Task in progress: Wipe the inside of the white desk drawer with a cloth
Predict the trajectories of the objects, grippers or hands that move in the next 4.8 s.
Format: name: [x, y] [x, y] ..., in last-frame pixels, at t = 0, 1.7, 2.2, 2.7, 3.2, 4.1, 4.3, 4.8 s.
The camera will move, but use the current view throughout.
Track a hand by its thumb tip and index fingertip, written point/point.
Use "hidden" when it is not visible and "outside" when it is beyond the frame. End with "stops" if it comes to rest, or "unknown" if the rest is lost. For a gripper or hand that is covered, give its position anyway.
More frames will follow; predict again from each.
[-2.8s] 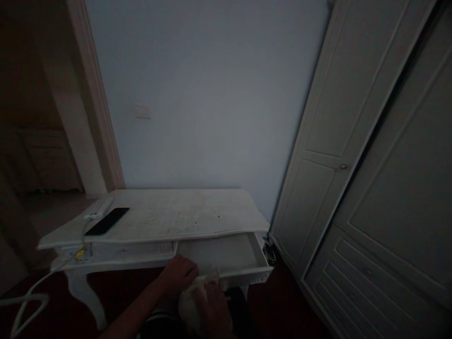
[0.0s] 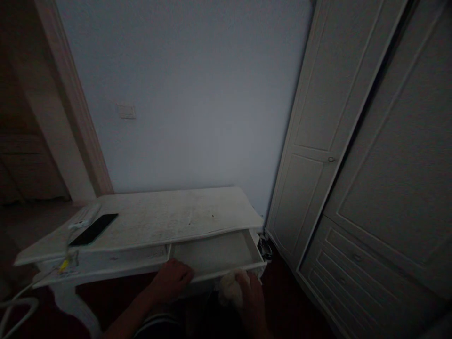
patterned cream cloth: [231, 290] [238, 291] [230, 291] [250, 281] [225, 285] [179, 294] [189, 295] [228, 270]
left hand: [192, 271]/[187, 281] [192, 271]/[187, 280] [192, 271]/[187, 281] [193, 271]/[187, 281] [193, 272]/[188, 281] [181, 279]/[188, 274] [186, 281]/[189, 277] [193, 277]/[191, 280]
right hand: [243, 293]/[237, 275] [247, 291]/[247, 279] [237, 293]/[238, 277] [251, 276]/[258, 264] unknown

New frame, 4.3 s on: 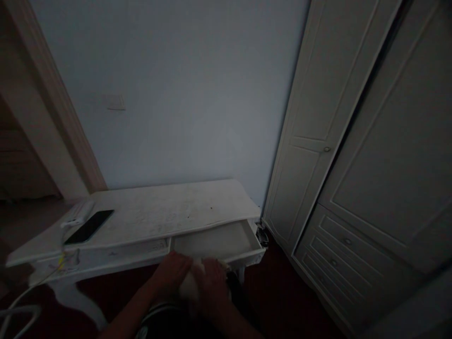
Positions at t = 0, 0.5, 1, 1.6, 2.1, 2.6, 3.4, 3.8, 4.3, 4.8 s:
patterned cream cloth: [191, 284] [228, 259] [192, 244] [196, 273] [198, 278] [190, 274] [184, 282] [189, 291] [186, 277] [200, 273]
white desk drawer: [215, 247] [211, 247] [224, 245] [213, 243] stops
left hand: [187, 271]/[190, 268] [194, 267]/[192, 270] [198, 249]/[188, 226] [196, 287]/[202, 259] [203, 283]/[208, 252] [177, 294]/[191, 263] [184, 289]/[195, 268] [205, 280]/[212, 263] [170, 300]/[192, 264] [214, 281]/[223, 254]
right hand: [193, 289]/[192, 267] [232, 254]/[235, 242] [197, 236]/[195, 228] [222, 248]/[225, 248] stops

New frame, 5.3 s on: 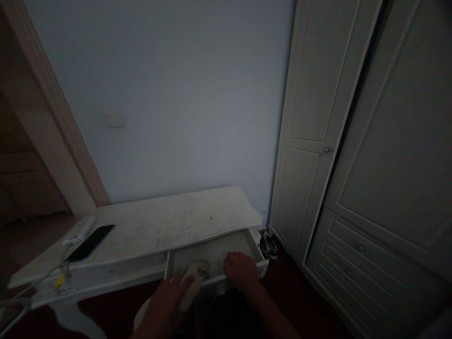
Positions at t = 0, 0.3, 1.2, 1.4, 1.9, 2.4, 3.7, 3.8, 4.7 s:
patterned cream cloth: [189, 287] [190, 294] [182, 285] [176, 289] [147, 316] [156, 317] [158, 286] [158, 287] [156, 293]
left hand: [173, 312]/[192, 279] [212, 294]/[221, 266] [168, 311]/[181, 286] [167, 309]/[176, 289] [134, 301]/[137, 303] [162, 267]/[164, 267] [164, 259]/[163, 261] unknown

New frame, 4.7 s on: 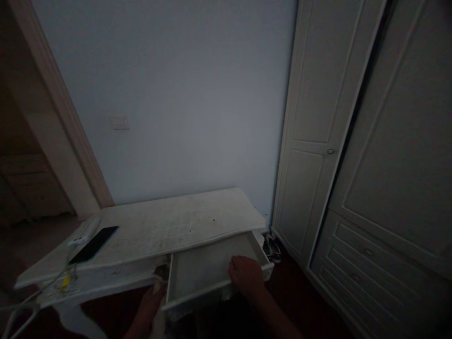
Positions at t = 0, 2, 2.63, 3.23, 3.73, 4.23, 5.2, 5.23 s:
patterned cream cloth: [160, 297] hidden [166, 284] [159, 305] [218, 310] [226, 307] [194, 314] [198, 316]
right hand: [233, 264]/[234, 268] [235, 265]/[236, 270] [234, 272]/[234, 284] [238, 274]/[238, 285] [233, 278]/[237, 286] [251, 271]/[251, 278] stops

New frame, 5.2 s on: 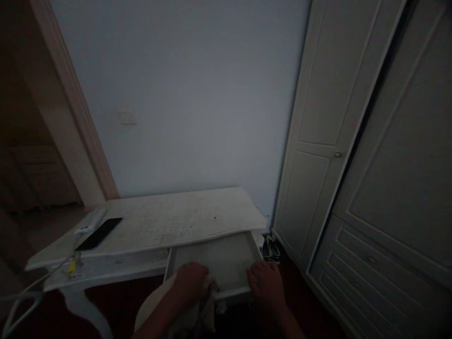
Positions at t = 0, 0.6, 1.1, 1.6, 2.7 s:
patterned cream cloth: [194, 309] [221, 297] [183, 305] [204, 309] [218, 303]
left hand: [207, 284]/[207, 278] [225, 288]/[222, 273] [188, 300]/[193, 277] [221, 292]/[218, 277] [229, 286]/[228, 280]
right hand: [250, 269]/[249, 275] [253, 270]/[250, 276] [252, 270]/[250, 276] [252, 270]/[249, 277] [267, 295]/[271, 277]

